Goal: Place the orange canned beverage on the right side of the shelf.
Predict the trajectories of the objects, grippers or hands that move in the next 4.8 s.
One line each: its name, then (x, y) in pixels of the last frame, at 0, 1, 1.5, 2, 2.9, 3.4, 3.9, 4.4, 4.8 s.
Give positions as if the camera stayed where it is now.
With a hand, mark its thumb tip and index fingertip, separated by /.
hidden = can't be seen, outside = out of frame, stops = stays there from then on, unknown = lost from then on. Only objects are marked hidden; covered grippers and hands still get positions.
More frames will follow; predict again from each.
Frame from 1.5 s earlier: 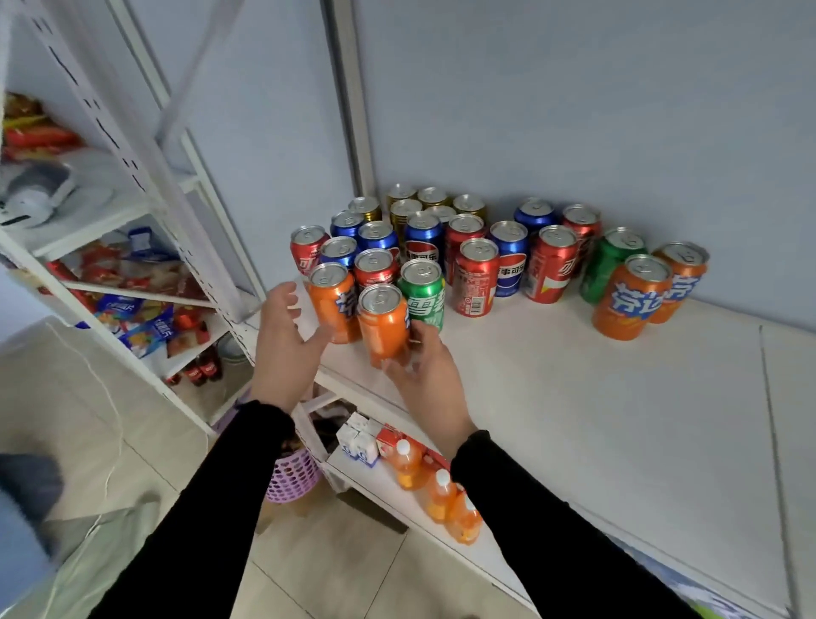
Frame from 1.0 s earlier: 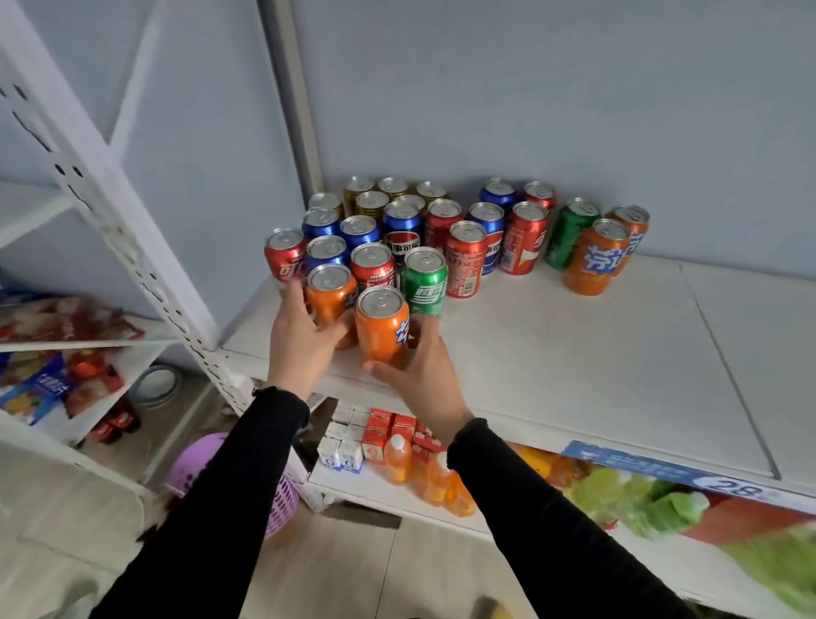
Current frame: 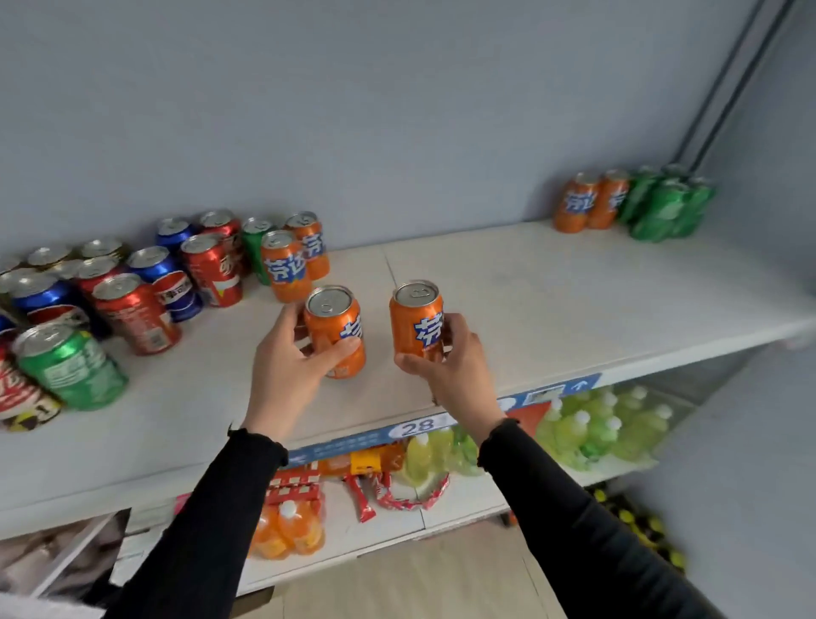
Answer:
orange Fanta can: (334, 332) (582, 238) (588, 223) stops
orange Fanta can: (417, 323) (634, 228) (630, 218) (626, 213) stops
orange Fanta can: (286, 265) (286, 265) (286, 265) (286, 265) (286, 265) (286, 265) (282, 266) (266, 276) (314, 274)
orange Fanta can: (309, 244) (309, 244) (309, 244) (309, 244) (309, 244) (309, 244) (305, 241) (303, 242) (364, 246)
left hand: (356, 342)/(324, 299) (606, 240)/(583, 215) (612, 228)/(587, 202) (619, 222)/(590, 200) (431, 305)/(420, 292) (302, 306)/(273, 285) (300, 263)/(267, 246) (284, 277)/(248, 256) (332, 276)/(304, 249)
right hand: (396, 356)/(426, 325) (610, 242)/(636, 234) (621, 239)/(639, 224) (626, 235)/(644, 225) (489, 285)/(489, 280) (353, 297)/(357, 275) (316, 263)/(322, 237) (291, 266)/(309, 242) (348, 272)/(369, 252)

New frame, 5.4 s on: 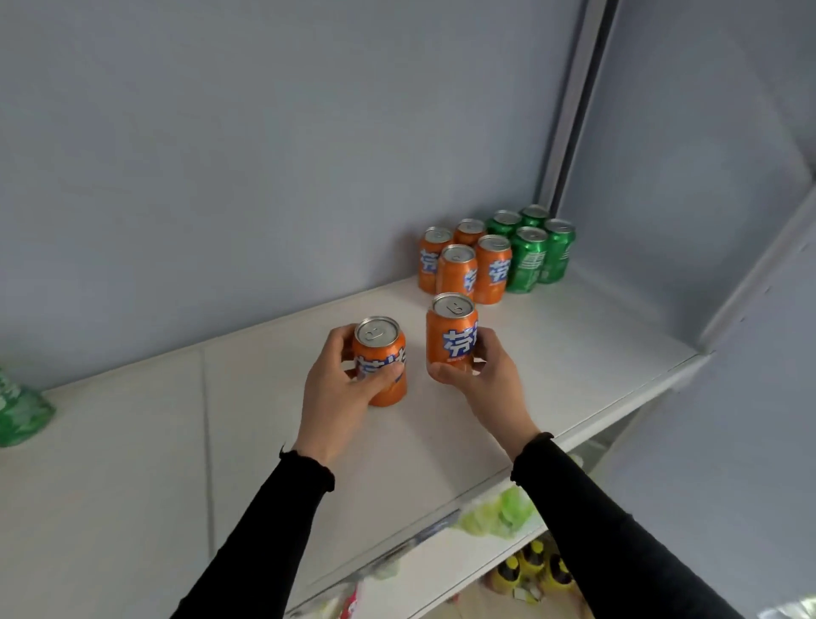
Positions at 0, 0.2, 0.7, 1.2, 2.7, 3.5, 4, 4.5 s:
orange Fanta can: (380, 361) (461, 337) (489, 304) (482, 306) hidden hidden (478, 305) (478, 305)
orange Fanta can: (453, 334) (511, 315) (526, 290) (520, 291) hidden hidden (526, 292) (526, 292)
green Sprite can: outside outside outside outside outside outside outside (347, 471)
green Sprite can: (18, 411) (18, 411) (18, 411) (18, 411) (18, 411) outside (77, 480) (451, 441)
left hand: (401, 368)/(370, 332) (487, 340)/(451, 310) (515, 305)/(477, 279) (503, 312)/(467, 281) outside outside outside (382, 484)/(342, 427)
right hand: (432, 368)/(457, 335) (497, 348)/(514, 317) (512, 321)/(525, 291) (509, 326)/(527, 288) outside/(5, 465) outside (33, 545)/(99, 485) (421, 484)/(460, 441)

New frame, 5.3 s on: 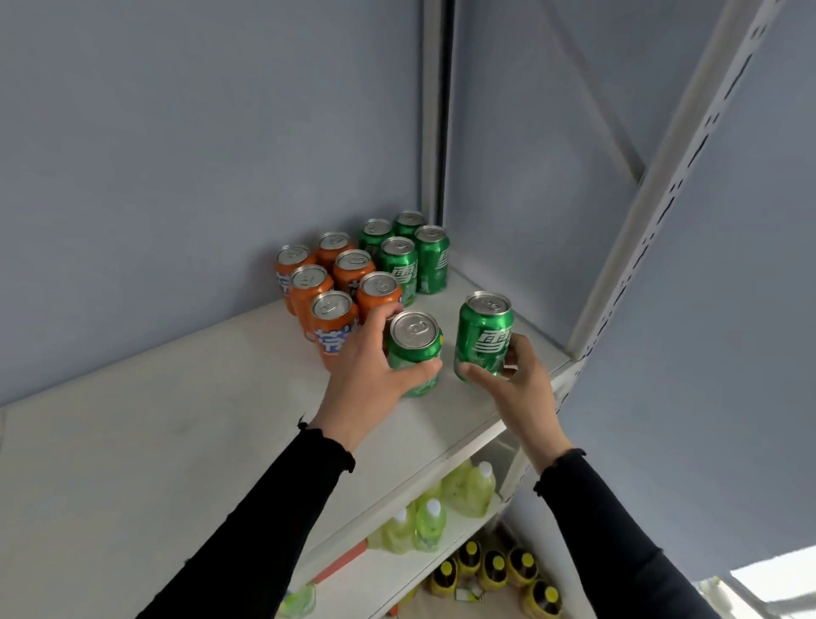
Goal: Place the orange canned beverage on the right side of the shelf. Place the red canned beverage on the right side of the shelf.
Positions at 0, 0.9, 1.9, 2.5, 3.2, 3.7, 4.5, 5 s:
green Sprite can: (414, 351) (428, 292) stops
green Sprite can: (485, 334) (467, 280) (459, 280) stops
left hand: (438, 367)/(410, 314) (450, 291)/(415, 267) (333, 405)/(308, 387) outside unknown
right hand: (460, 367)/(488, 341) (455, 314)/(469, 289) (395, 384)/(385, 362) outside outside outside unknown

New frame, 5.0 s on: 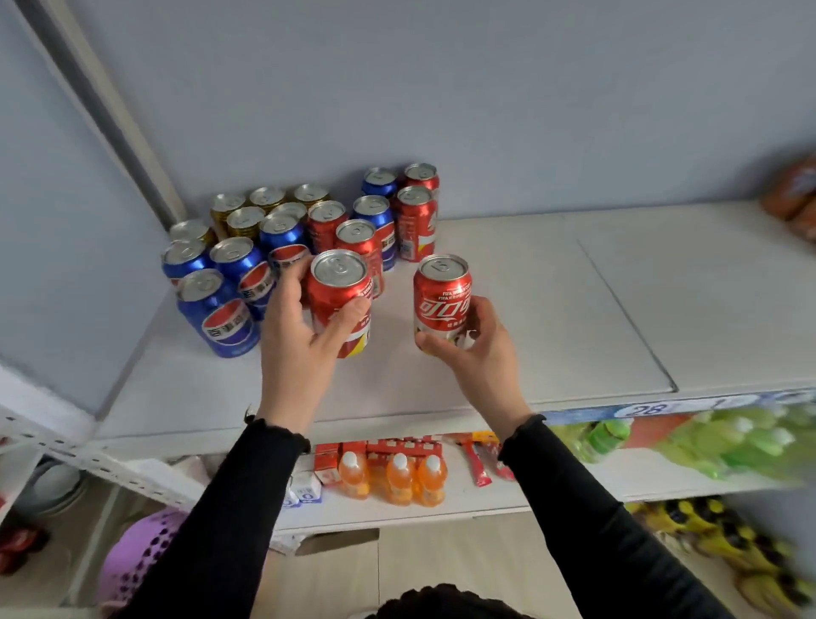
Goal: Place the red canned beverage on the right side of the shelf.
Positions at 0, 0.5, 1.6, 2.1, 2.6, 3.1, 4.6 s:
red Coca-Cola can: (340, 303) (668, 290) (710, 190) (721, 186) stops
red Coca-Cola can: (442, 301) (737, 294) (756, 184) (763, 182) stops
red Coca-Cola can: (361, 248) (361, 248) (361, 248) (361, 248) (361, 248) (361, 248) (425, 254)
red Coca-Cola can: (416, 223) (416, 223) (416, 223) (416, 223) (416, 223) (416, 223) (490, 229)
left hand: (359, 297)/(317, 256) (698, 290)/(657, 253) (723, 187)/(708, 167) (738, 187)/(698, 161) (676, 262)/(659, 242) (507, 294)/(484, 272) (452, 258)/(413, 225)
right hand: (419, 336)/(451, 303) (714, 329)/(741, 302) (731, 211)/(748, 193) (737, 211)/(751, 188) (718, 254)/(711, 226) (565, 280)/(553, 251) (482, 255)/(500, 232)

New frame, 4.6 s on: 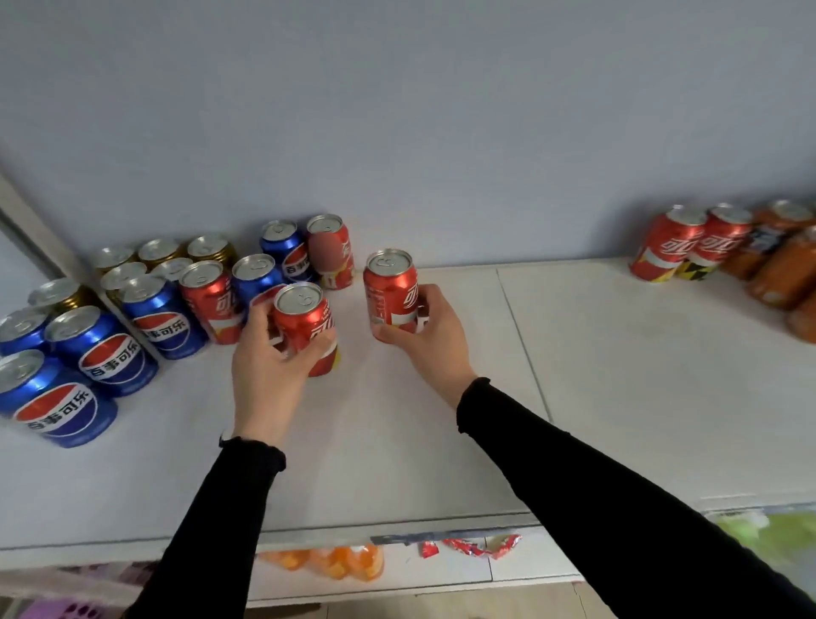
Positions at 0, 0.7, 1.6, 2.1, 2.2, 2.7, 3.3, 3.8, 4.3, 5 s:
red Coca-Cola can: (306, 328) (689, 294) (698, 274) (696, 266) stops
red Coca-Cola can: (391, 295) (766, 287) (747, 267) stops
red Coca-Cola can: (212, 301) (212, 301) (212, 301) (212, 301) (212, 301) (212, 301) (212, 298) (219, 303) (257, 316) (726, 360)
red Coca-Cola can: (330, 251) (330, 251) (330, 251) (330, 251) (330, 251) (330, 251) (330, 251) (331, 247) (383, 280) (804, 359)
left hand: (334, 334)/(290, 295) (729, 309)/(682, 268) (716, 286)/(702, 234) (661, 339)/(647, 307) (623, 357)/(607, 325) (360, 425)/(346, 388) (234, 334)/(206, 281) (225, 314)/(208, 267) (271, 337)/(260, 277) (715, 379)/(713, 315)
right hand: (374, 329)/(403, 299) (718, 315)/(762, 294) (720, 301)/(751, 269) (720, 349)/(724, 308) (685, 359)/(681, 324) (436, 396)/(431, 362) (335, 305)/(355, 272) (313, 277)/(344, 257) (362, 310)/(395, 290) (753, 387)/(787, 361)

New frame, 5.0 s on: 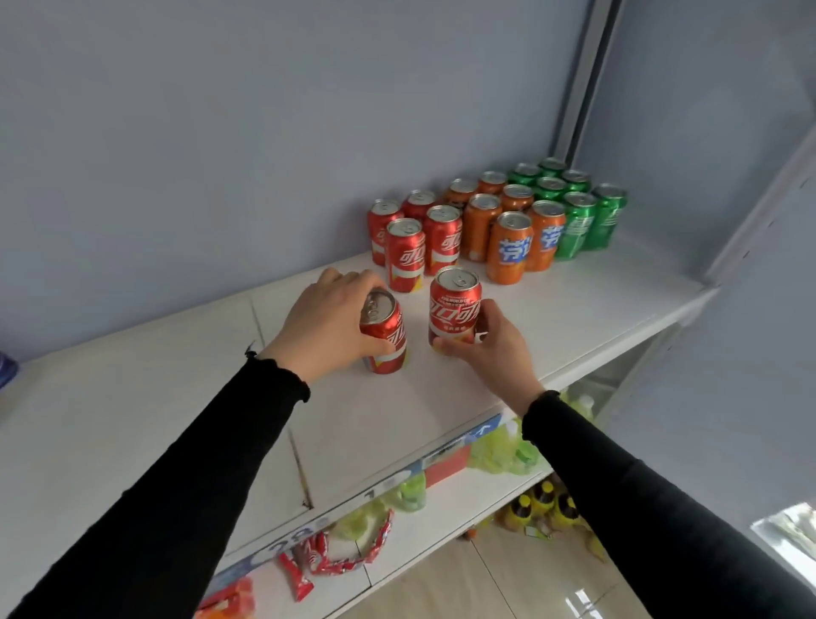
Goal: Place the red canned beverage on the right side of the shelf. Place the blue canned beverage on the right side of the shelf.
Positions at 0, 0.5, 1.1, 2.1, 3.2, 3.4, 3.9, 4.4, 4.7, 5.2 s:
red Coca-Cola can: (384, 331) (432, 281) (429, 277) stops
red Coca-Cola can: (454, 308) (473, 257) (471, 250) (461, 265) stops
blue Pepsi can: outside outside outside outside outside outside outside (98, 446) (249, 362) (287, 286)
blue Pepsi can: outside outside outside outside outside outside outside (191, 399) (327, 334) (342, 258)
left hand: (393, 347)/(383, 293) (441, 288)/(430, 246) (435, 284)/(424, 230) (67, 577)/(34, 542) outside outside outside (61, 485)/(44, 407) (252, 380)/(232, 326) (290, 287)/(279, 249)
right hand: (435, 341)/(461, 310) (454, 284)/(476, 256) (462, 285)/(476, 253) (180, 484)/(167, 451) outside outside outside (135, 469)/(175, 414) (303, 385)/(332, 345) (315, 288)/(345, 263)

